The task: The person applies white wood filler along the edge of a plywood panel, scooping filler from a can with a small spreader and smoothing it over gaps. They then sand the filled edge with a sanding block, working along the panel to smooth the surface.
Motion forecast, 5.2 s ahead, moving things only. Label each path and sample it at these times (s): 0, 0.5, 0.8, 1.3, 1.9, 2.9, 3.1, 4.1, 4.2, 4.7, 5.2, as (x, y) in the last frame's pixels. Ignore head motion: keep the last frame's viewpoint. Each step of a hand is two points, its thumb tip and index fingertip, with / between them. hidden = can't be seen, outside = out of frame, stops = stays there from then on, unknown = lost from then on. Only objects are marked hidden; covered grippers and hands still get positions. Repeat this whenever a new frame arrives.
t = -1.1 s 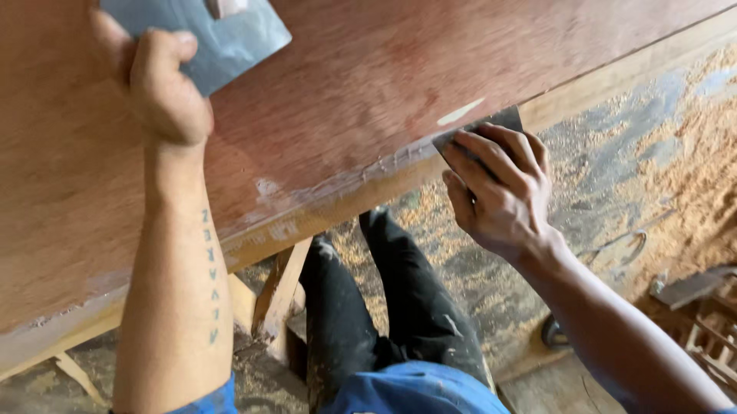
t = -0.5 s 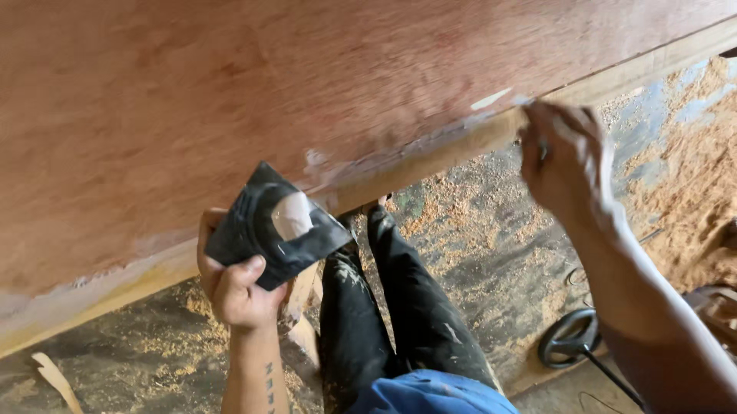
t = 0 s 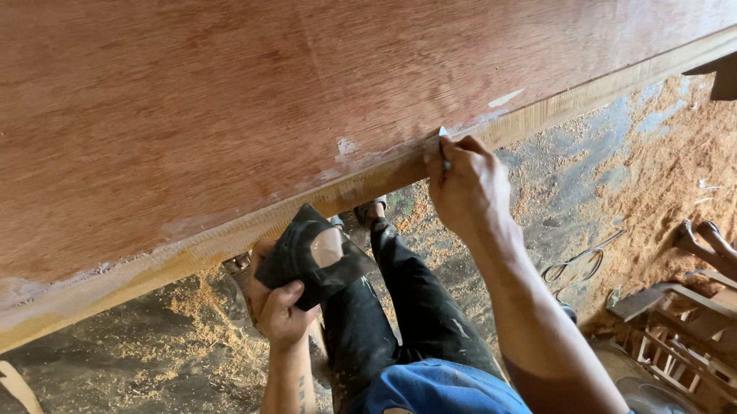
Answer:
large metal scraper plate with filler blob: (313, 258) (299, 246) (346, 231) (415, 201) (441, 198) (426, 196) (433, 197) (438, 218) (428, 220) (389, 232) (409, 227)
small metal filler spreader: (444, 144) (459, 183) (528, 113) (543, 149) (476, 218) (545, 108) (556, 104) (544, 98) (514, 112) (559, 101) (557, 125)
left hand: (290, 286)/(288, 250) (282, 273)/(269, 239) (325, 258)/(319, 223) (397, 229)/(390, 191) (432, 228)/(429, 202) (412, 224)/(405, 201) (421, 224)/(411, 193) (423, 242)/(404, 206) (414, 244)/(397, 209) (374, 260)/(359, 228) (394, 253)/(384, 223)
right hand: (433, 148)/(440, 143) (456, 194)/(449, 176) (500, 148)/(505, 122) (524, 162)/(518, 145) (477, 235)/(474, 219) (520, 138)/(520, 121) (531, 136)/(530, 118) (538, 112)/(538, 104) (509, 127)/(512, 119) (527, 131)/(528, 111) (543, 136)/(539, 121)

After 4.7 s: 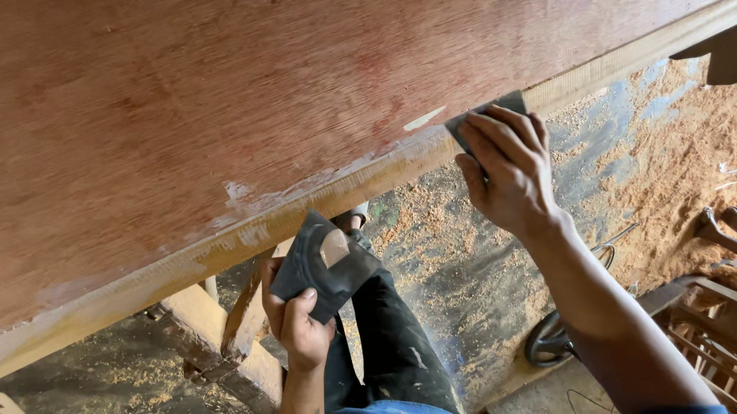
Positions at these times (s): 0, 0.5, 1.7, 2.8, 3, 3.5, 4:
large metal scraper plate with filler blob: (324, 266) (339, 263) (298, 278) (362, 246) (383, 246) (398, 250) (378, 261)
small metal filler spreader: (486, 117) (495, 140) (324, 297) (505, 121) (518, 113) (534, 105) (567, 71)
left hand: (306, 299)/(290, 264) (319, 294)/(312, 259) (300, 320)/(292, 280) (349, 274)/(344, 238) (367, 274)/(353, 234) (383, 272)/(379, 242) (360, 287)/(354, 250)
right hand: (456, 152)/(455, 130) (481, 153)/(476, 137) (332, 328)/(315, 309) (484, 141)/(478, 123) (493, 138)/(488, 120) (509, 133)/(506, 111) (566, 86)/(561, 75)

